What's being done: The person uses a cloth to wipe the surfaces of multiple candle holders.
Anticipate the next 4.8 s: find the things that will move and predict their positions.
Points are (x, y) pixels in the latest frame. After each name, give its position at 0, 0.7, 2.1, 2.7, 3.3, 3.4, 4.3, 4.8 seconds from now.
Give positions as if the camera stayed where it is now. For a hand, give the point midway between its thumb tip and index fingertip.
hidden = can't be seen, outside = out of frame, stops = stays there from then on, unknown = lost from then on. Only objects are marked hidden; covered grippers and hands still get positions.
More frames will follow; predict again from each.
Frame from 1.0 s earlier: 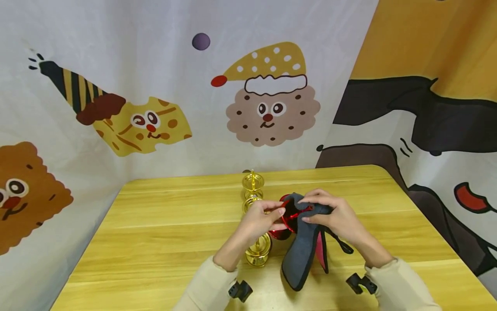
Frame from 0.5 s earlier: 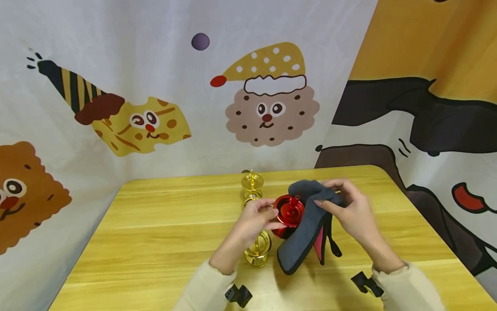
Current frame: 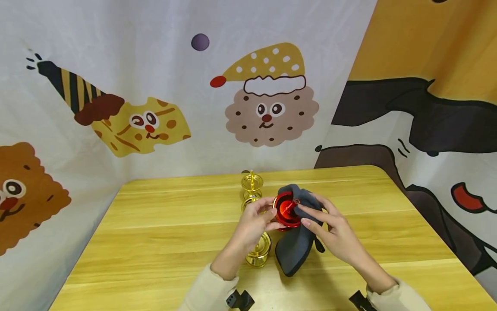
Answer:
red metal candle holder: (286, 211) (287, 215) (287, 211) (291, 224) (285, 210) (285, 212) (283, 219) (278, 202)
dark gray cleaning cloth: (299, 232) (300, 236) (305, 233) (315, 236) (296, 233) (298, 235) (297, 238) (292, 235)

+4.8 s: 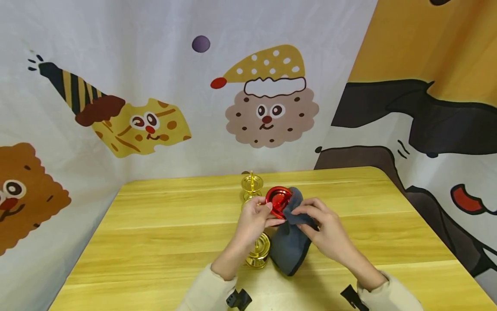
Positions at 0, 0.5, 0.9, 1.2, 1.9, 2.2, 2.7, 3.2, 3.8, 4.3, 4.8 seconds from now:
left hand: (275, 202) (268, 193) (277, 199) (284, 212) (281, 212) (287, 212) (282, 211) (280, 211) (281, 210) (281, 211) (273, 196)
right hand: (298, 219) (310, 207) (306, 211) (305, 205) (303, 208) (298, 210) stops

